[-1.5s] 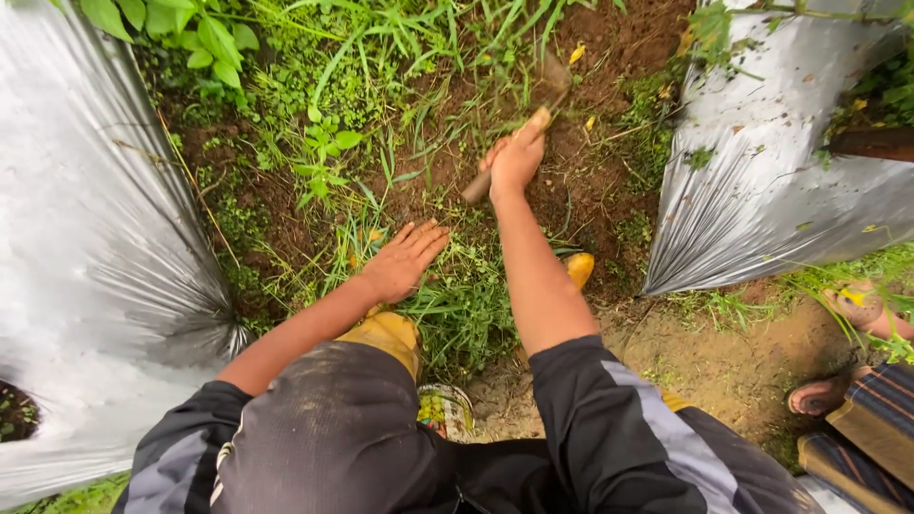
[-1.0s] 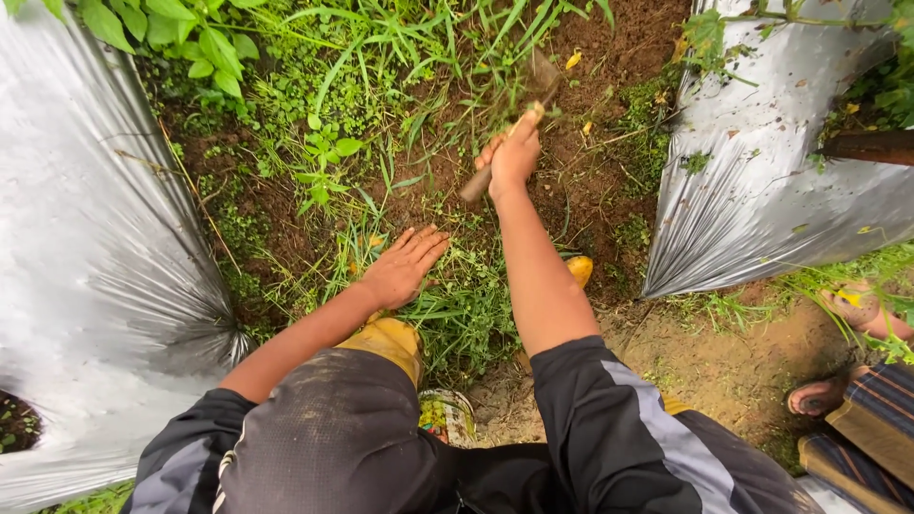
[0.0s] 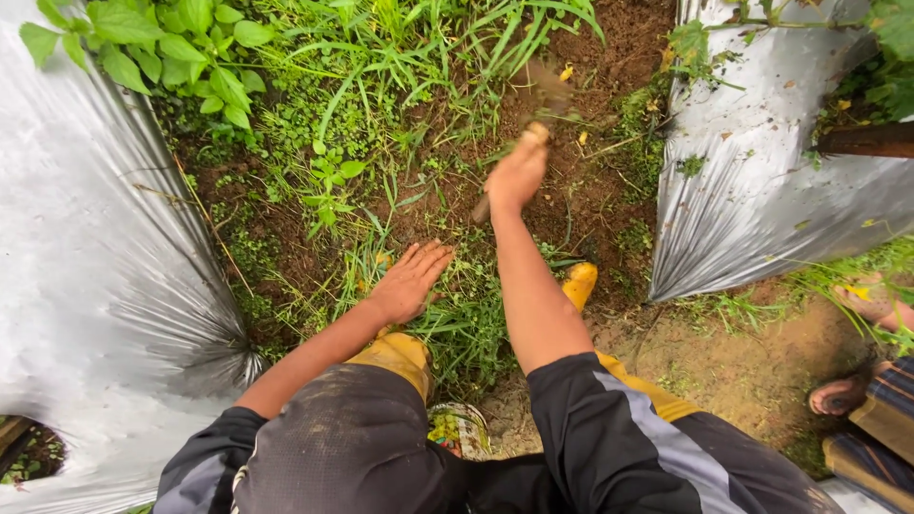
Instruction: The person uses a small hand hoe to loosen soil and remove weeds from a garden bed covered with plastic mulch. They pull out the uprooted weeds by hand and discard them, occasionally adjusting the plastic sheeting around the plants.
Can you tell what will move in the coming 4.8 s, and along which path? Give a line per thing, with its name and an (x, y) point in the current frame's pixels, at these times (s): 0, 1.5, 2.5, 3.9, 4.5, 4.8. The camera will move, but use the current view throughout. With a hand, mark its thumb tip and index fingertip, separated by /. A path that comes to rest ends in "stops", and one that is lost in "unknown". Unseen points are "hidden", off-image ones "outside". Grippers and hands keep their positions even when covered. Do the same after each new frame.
small hand hoe with wooden handle: (534, 137) (554, 138) (528, 187) (468, 154) (398, 180) (401, 181)
left hand: (445, 296)/(453, 256) (446, 298)/(454, 259) (434, 266)/(437, 251) (428, 298)/(426, 258) (333, 197)/(324, 198) (325, 196)/(337, 207)
right hand: (528, 143)/(511, 149) (549, 136)/(527, 149) (528, 183)/(514, 200) (470, 157)/(454, 179) (398, 183)/(392, 196) (395, 188)/(391, 201)

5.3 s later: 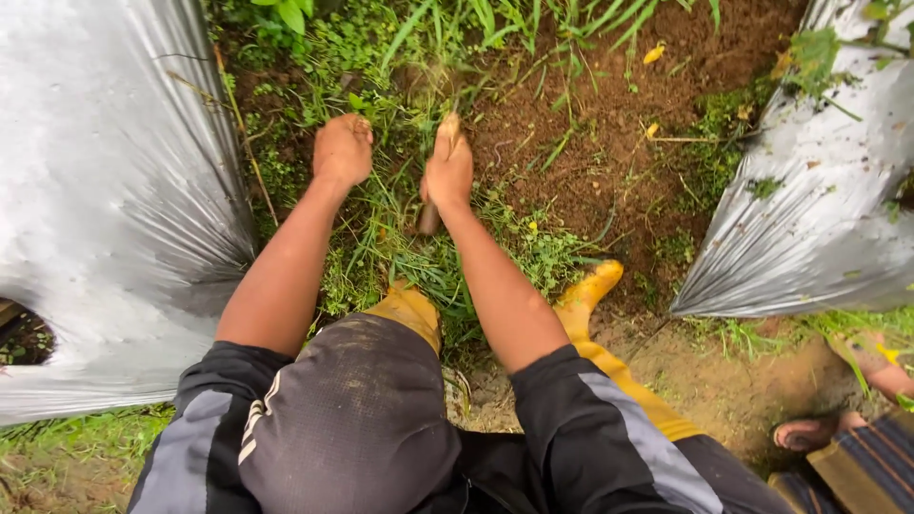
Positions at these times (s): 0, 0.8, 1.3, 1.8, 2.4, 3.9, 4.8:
small hand hoe with wooden handle: (448, 131) (469, 133) (448, 85) (444, 88) (434, 92) (445, 115) (446, 182)
clump of uprooted green weeds: (377, 131) (359, 165) (394, 216) (386, 219) (386, 220) (386, 219) (371, 208)
left hand: (361, 140)/(369, 148) (355, 180)/(368, 193) (408, 235)/(410, 219) (412, 237)/(410, 230) (412, 237)/(409, 229) (406, 236)/(405, 225) (373, 181)/(370, 169)
right hand: (444, 136)/(430, 152) (468, 132)/(448, 157) (446, 92)/(429, 111) (439, 95)/(426, 117) (432, 94)/(418, 123) (438, 123)/(430, 140) (446, 188)/(450, 196)

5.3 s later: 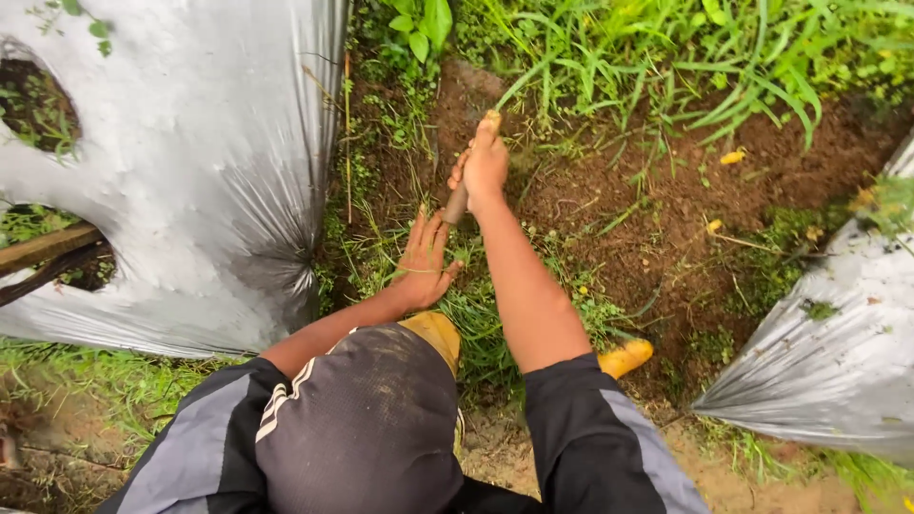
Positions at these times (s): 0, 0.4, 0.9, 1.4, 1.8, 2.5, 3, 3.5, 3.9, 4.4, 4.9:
small hand hoe with wooden handle: (488, 126) (516, 185) (500, 219) stops
left hand: (463, 259)/(446, 225) (450, 252)/(449, 223) (408, 137)/(409, 79) (398, 104)/(396, 107) (420, 182)/(407, 194) (416, 237)/(418, 236) (462, 158)/(433, 149) (402, 231)/(400, 230) (402, 199)/(405, 172) (384, 167)/(396, 160) (407, 254)/(407, 252)
right hand: (486, 123)/(468, 144) (508, 189)/(494, 205) (497, 220)/(488, 237) (495, 219)/(486, 236) (498, 219)/(486, 236) (497, 224)/(487, 237) stops

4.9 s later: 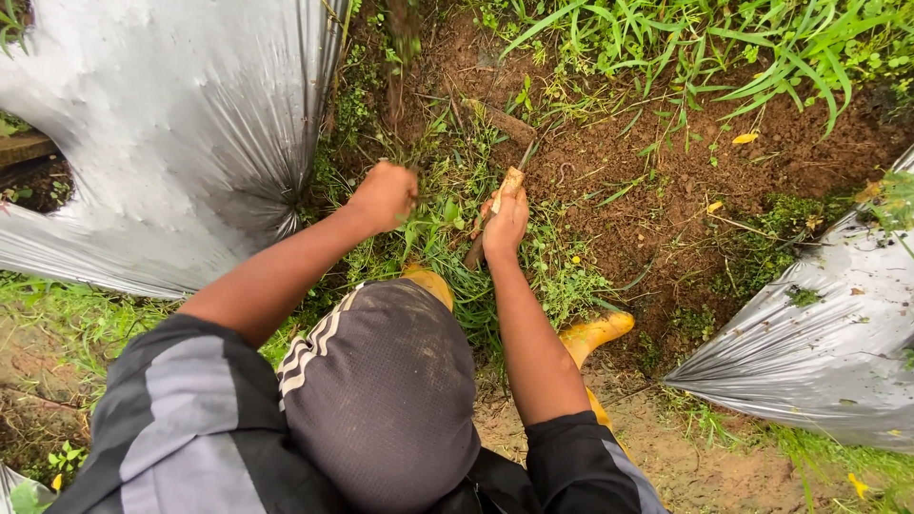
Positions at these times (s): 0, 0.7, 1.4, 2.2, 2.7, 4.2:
left hand: (407, 207)/(407, 204) (442, 153)/(406, 116) (384, 225)/(354, 202) (359, 100)/(381, 116) (376, 125)/(402, 143) (351, 228)/(364, 239)

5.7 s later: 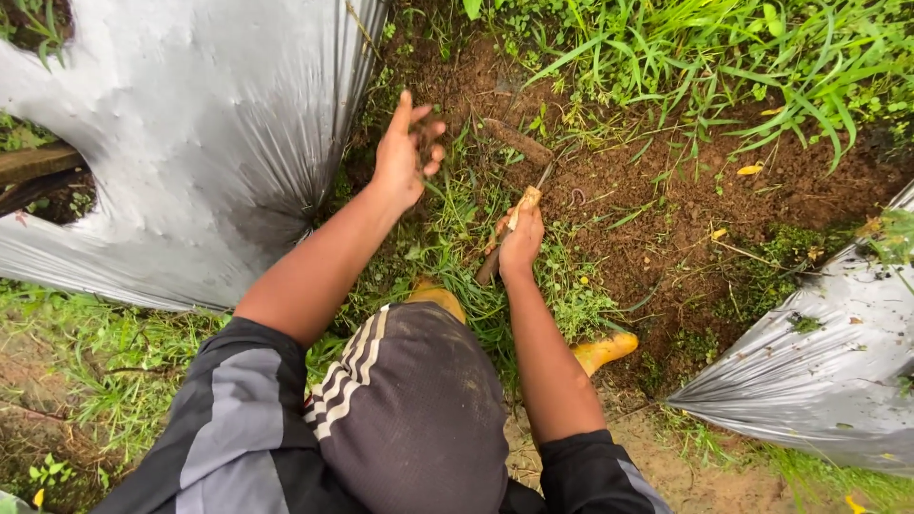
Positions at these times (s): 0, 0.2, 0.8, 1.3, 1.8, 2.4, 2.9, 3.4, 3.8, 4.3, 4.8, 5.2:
small hand hoe with wooden handle: (530, 198) (531, 202) (529, 202) (526, 205) (527, 205) (529, 200) (527, 200) (525, 201) (528, 203) (617, 235) (615, 237) (593, 208)
left hand: (404, 99)/(432, 110) (442, 47)/(447, 44) (487, 97)/(491, 122) (501, 86)/(520, 49) (476, 86)/(480, 79) (453, 66)/(467, 55) (496, 52)/(492, 15) (501, 109)/(483, 124) (508, 126)/(510, 108) (537, 184)/(532, 138) (561, 118)/(570, 114) (552, 122)/(566, 126)
right hand: (528, 206)/(512, 215) (528, 207)/(512, 216) (525, 210)/(510, 216) (524, 210)/(510, 215) (526, 210)/(512, 214) (526, 205)/(511, 214) (525, 202)/(509, 215) (524, 203)/(509, 216) (524, 204)/(510, 216) (613, 235)/(585, 230) (610, 234)/(585, 236) (582, 214)/(571, 216)

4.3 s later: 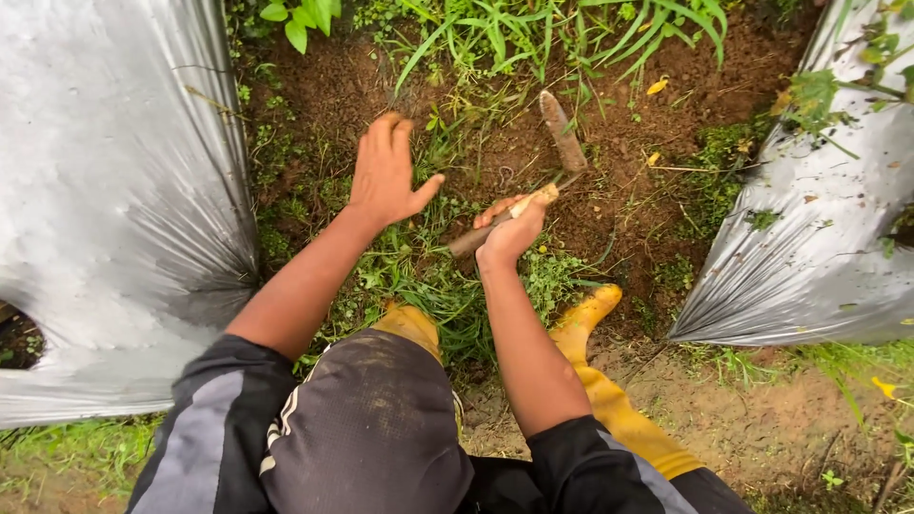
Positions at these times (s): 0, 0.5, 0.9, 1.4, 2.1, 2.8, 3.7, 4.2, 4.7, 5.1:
small hand hoe with wooden handle: (544, 196) (541, 199) (513, 179) (504, 170) (527, 151) (549, 144) (527, 126) (516, 173) (491, 143) (509, 141)
left hand: (446, 177)/(426, 135) (458, 104)/(466, 96) (448, 112)/(465, 110) (443, 106)/(452, 110) (434, 96)/(439, 119) (406, 110)/(411, 108) (423, 88)/(429, 101) (450, 105)/(423, 75) (432, 98)/(443, 105) (428, 93)/(432, 106)
right hand: (539, 198)/(514, 202) (536, 198)/(511, 209) (505, 188)/(495, 194) (499, 171)/(481, 184) (522, 154)/(500, 165) (536, 145)/(512, 146) (511, 132)/(489, 141) (505, 173)/(488, 183) (489, 153)/(473, 165) (499, 146)/(471, 165)

